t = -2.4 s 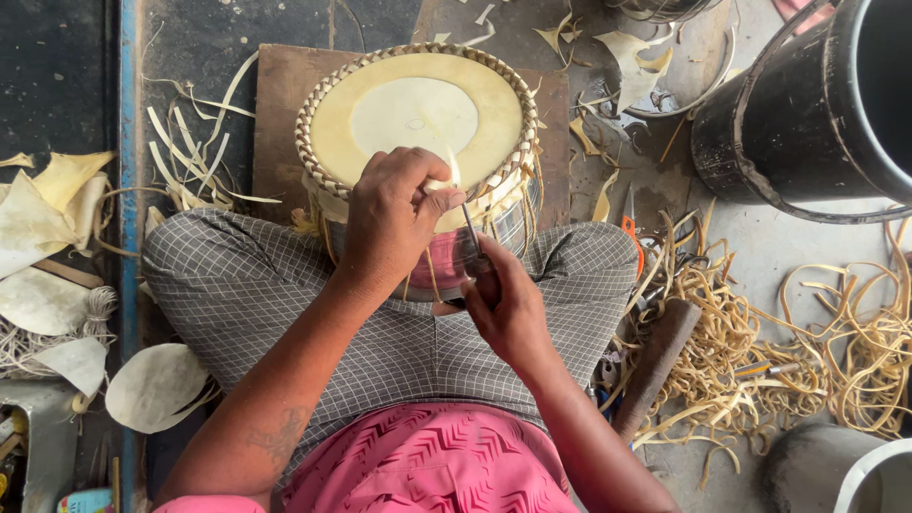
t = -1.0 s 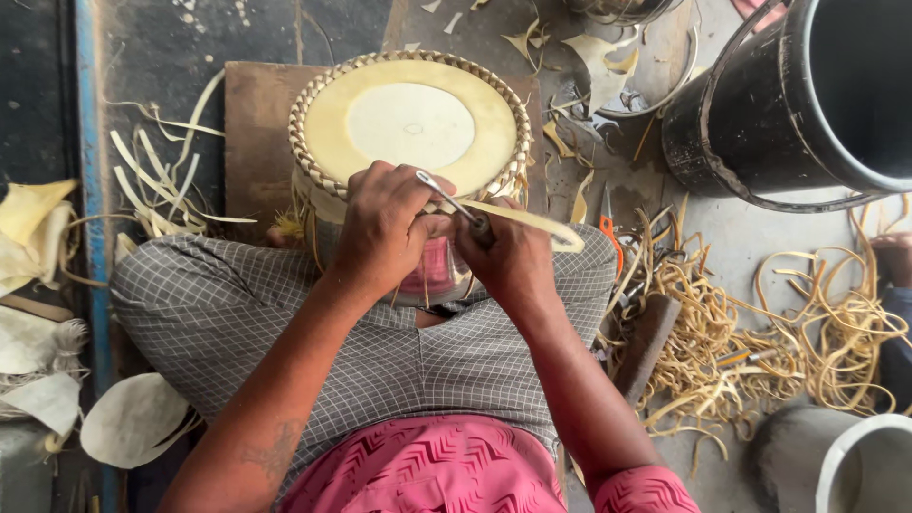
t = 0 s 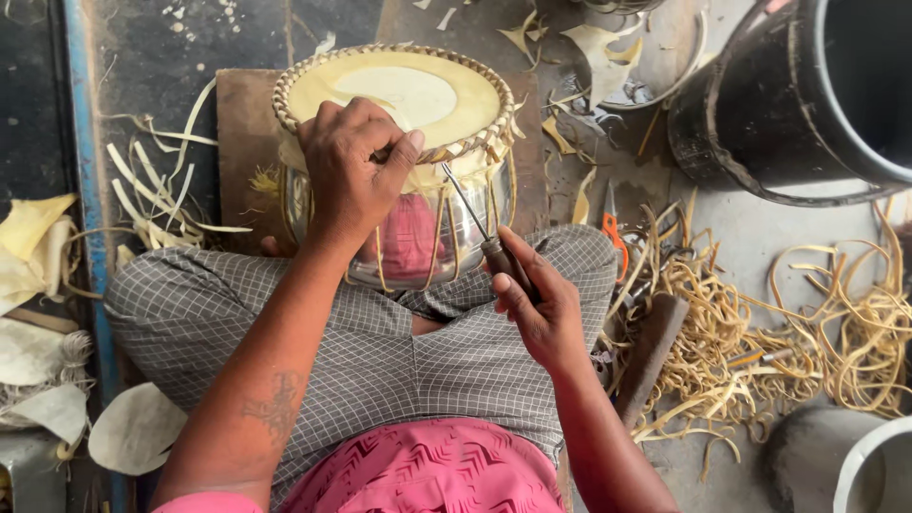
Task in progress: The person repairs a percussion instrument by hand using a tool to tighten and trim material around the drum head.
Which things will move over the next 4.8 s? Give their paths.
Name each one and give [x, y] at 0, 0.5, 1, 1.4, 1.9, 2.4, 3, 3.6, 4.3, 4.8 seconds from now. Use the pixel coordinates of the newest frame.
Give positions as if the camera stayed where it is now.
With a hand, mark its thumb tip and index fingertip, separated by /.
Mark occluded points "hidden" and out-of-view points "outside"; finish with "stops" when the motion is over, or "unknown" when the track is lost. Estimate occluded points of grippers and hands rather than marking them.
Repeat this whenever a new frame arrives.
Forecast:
metal drum with cream hide head and braided rim: [396, 143] [390, 139] [401, 148] [413, 165] [394, 178] [403, 177] [401, 172] [397, 169] [393, 170] [366, 152]
wooden-handled awl: [494, 251] [480, 238] [459, 288] [476, 313] [466, 316] [466, 316] [466, 316] [466, 316] [466, 316] [444, 264]
thin pale hide strip: [449, 104] [409, 35] [430, 108] [510, 195] [628, 320] [426, 210] [438, 213] [496, 222] [491, 245] [499, 279]
left hand: [420, 136]/[402, 148] [422, 144]/[402, 159] [434, 228]/[424, 223] [452, 278]/[452, 250] [412, 241]/[390, 237] [461, 276]/[458, 258] [463, 279]/[439, 254] [427, 254]/[423, 242] [452, 253]/[439, 244] [422, 197]/[406, 181]
right hand: [498, 278]/[508, 231] [475, 269]/[490, 222] [455, 311]/[457, 275] [468, 298]/[475, 280] [736, 377]/[701, 381] [468, 277]/[477, 252] [461, 276]/[466, 249] [481, 249]/[486, 212] [456, 250]/[471, 220] [435, 303]/[438, 249]

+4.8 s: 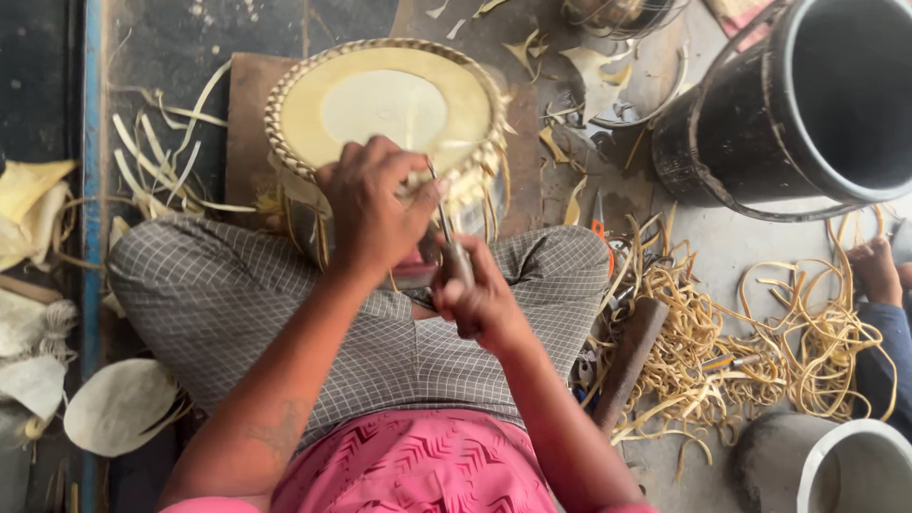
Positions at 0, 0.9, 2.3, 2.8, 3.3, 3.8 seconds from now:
metal drum with cream hide head and braided rim: [388, 140] [436, 164] [421, 144] [430, 161] stops
wooden-handled awl: [453, 256] [708, 386] [523, 317] [592, 355] [634, 258] [510, 167]
thin pale hide strip: [506, 275] [516, 339] [492, 277] [510, 327] stops
left hand: [438, 189]/[424, 171] [477, 251]/[482, 249] [459, 254]/[456, 229] [455, 277]/[436, 259] [428, 283]/[415, 282] [434, 289]/[420, 282]
right hand: [440, 294]/[446, 243] [780, 405]/[744, 373] [506, 294]/[520, 303] [579, 313]/[596, 284] [678, 279]/[708, 261] [599, 136]/[594, 122]

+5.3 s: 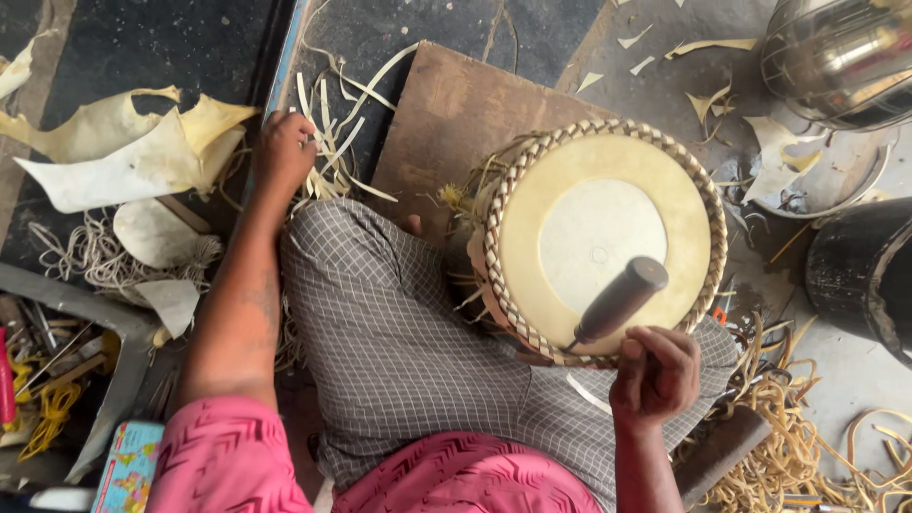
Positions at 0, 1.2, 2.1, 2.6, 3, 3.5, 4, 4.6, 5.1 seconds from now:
thin pale hide strip: [589, 395] [589, 395] [589, 395] [532, 461] [527, 454] [549, 390] [536, 393] [495, 404] [469, 428]
orange-handled scissors: [721, 308] [721, 308] [711, 320] [782, 443] [609, 449] [610, 444] [592, 419] [606, 456] [607, 469]
right hand: [633, 340]/[642, 333] [799, 387]/[778, 383] [697, 343]/[702, 351] outside/[738, 453] outside/[606, 470] [628, 506]/[605, 466] [589, 467]/[593, 442] [645, 490]/[638, 455] [569, 457]/[561, 452]

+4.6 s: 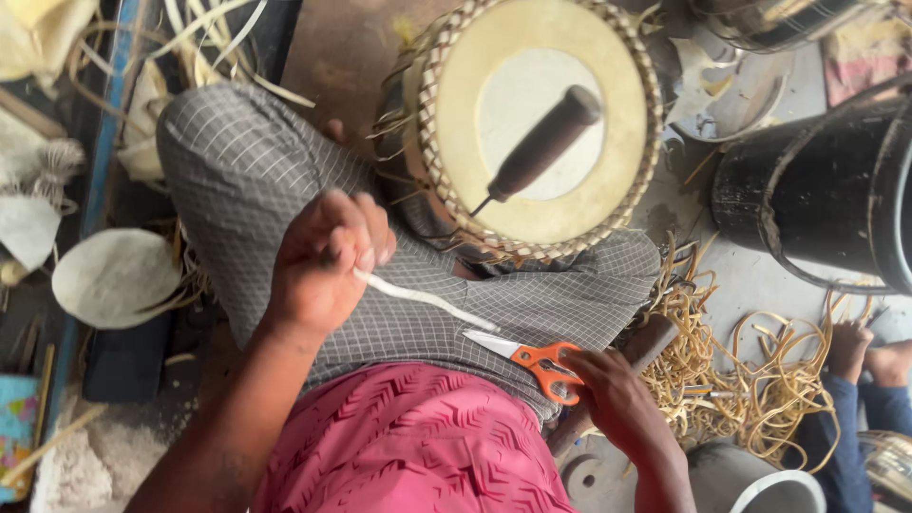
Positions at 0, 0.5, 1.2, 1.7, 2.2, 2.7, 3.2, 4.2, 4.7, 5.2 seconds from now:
wooden-handled awl: [537, 150] [537, 150] [537, 150] [537, 150] [532, 149] [526, 153] [525, 154] [823, 137] [488, 365] [488, 365]
thin pale hide strip: [420, 296] [402, 331] [305, 369] [321, 330] [288, 330] [288, 333] [296, 330] [460, 262] [539, 229] [587, 171]
left hand: [343, 244]/[356, 248] [279, 287]/[298, 289] [482, 331]/[480, 304] [460, 282]/[457, 273] [446, 248]/[442, 250] [453, 246]/[440, 249] [461, 250]/[457, 252] [488, 257]/[479, 230] [444, 285]/[422, 248] [445, 290]/[450, 294]
right hand: [564, 383]/[559, 354] [495, 354]/[489, 351] [477, 326]/[480, 311] [531, 260]/[546, 255] [554, 86]/[557, 63] [554, 92]/[554, 72] [553, 93]/[545, 83] [788, 178]/[776, 144] [508, 300]/[528, 275] [542, 240]/[543, 237]

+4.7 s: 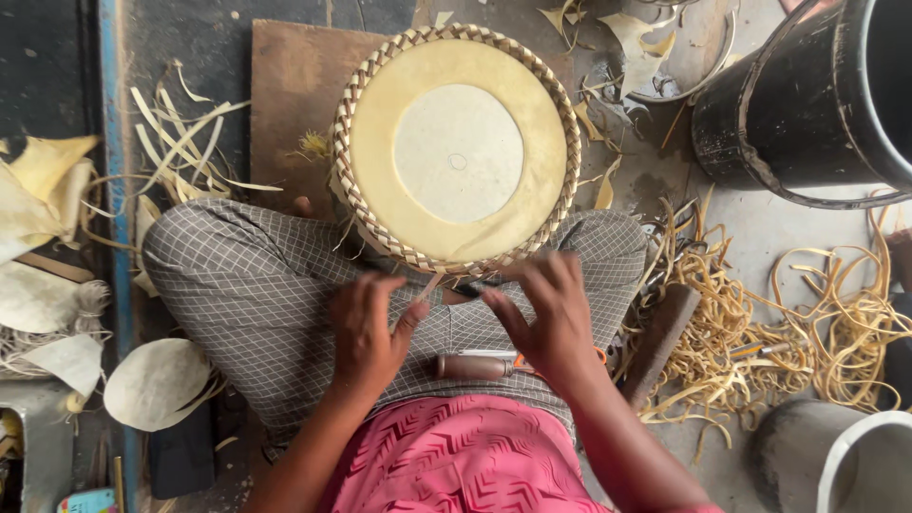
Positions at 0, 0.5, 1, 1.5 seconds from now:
thin pale hide strip: [492, 231] [514, 167] [568, 339] [583, 309]
left hand: [428, 306]/[399, 280] [434, 311]/[442, 313] [438, 290]/[445, 295] [430, 277]/[424, 274]
right hand: [485, 303]/[495, 275] [491, 241]/[494, 237] [463, 259]/[471, 243] [561, 228]/[554, 227]

